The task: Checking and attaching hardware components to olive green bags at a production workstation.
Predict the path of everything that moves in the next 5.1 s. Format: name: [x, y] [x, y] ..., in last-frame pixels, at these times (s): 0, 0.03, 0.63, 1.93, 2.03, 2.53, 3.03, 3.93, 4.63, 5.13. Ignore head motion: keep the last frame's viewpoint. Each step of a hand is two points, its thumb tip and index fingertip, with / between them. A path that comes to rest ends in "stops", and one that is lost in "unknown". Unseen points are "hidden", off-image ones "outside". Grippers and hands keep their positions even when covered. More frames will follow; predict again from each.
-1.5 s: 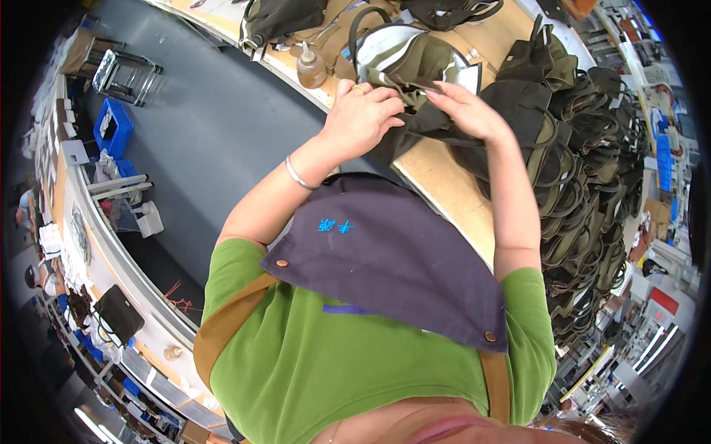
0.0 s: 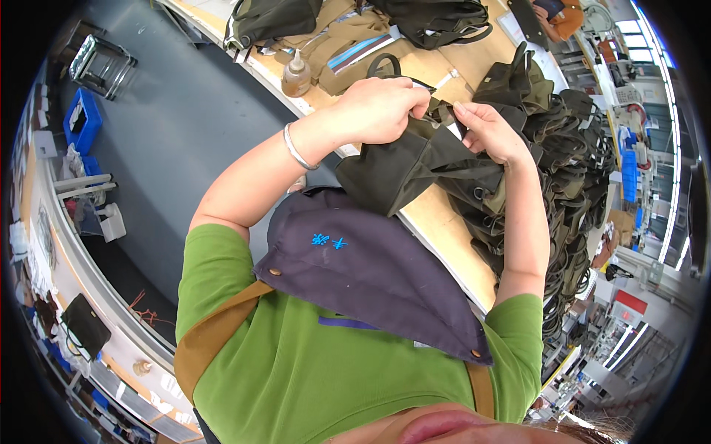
olive green bag with white lining: [409, 150] [409, 150] [411, 165] [406, 170] [406, 170] [408, 170] [410, 170] [412, 167] [412, 166] [406, 166]
left hand: [406, 116]/[412, 113] [408, 117]/[414, 114] [421, 158]/[424, 144] [424, 160]/[417, 147] [423, 161]/[416, 148] [425, 164]/[416, 152] [427, 167]/[420, 156] [427, 163]/[419, 153] [422, 161]/[414, 149] [417, 165]/[412, 150]
right hand: [450, 107]/[448, 119] [450, 107]/[449, 121] [443, 145]/[438, 147] [458, 153]/[437, 150] [457, 154]/[437, 152] [457, 161]/[440, 159] [463, 163]/[442, 159] [463, 162]/[442, 158] [440, 166]/[437, 157] [437, 164]/[435, 158]

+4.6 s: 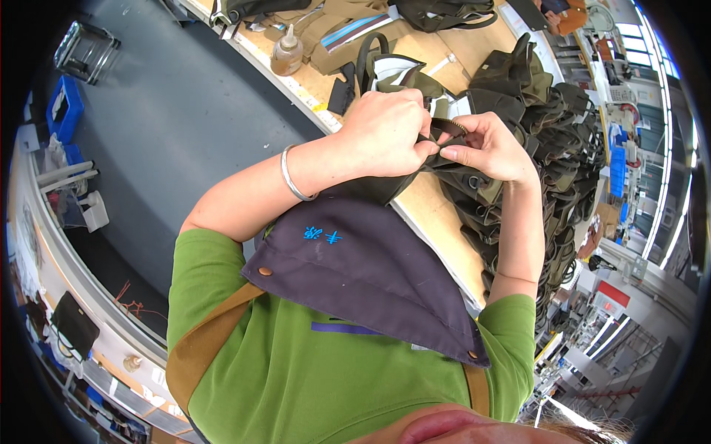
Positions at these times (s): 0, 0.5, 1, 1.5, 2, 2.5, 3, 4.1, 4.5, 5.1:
olive green bag with white lining: [411, 153] [405, 154] [400, 148] [403, 148] [401, 148] [407, 142] [414, 137] [418, 146] [418, 152] [418, 155]
left hand: [423, 149]/[414, 135] [419, 153]/[413, 136] [394, 145]/[393, 122] [410, 148]/[417, 132] [415, 152]/[418, 138] [426, 113]/[430, 99] [435, 111]/[436, 107] [432, 127]/[436, 112] [439, 152]/[435, 144] [439, 150]/[434, 142]
right hand: [441, 155]/[438, 145] [438, 153]/[436, 146] [432, 152]/[432, 143] [431, 153]/[432, 141] [435, 157]/[439, 144] [441, 142]/[456, 119] [448, 131]/[452, 126] [456, 129]/[475, 114] [455, 138]/[478, 124] [451, 144]/[463, 120]

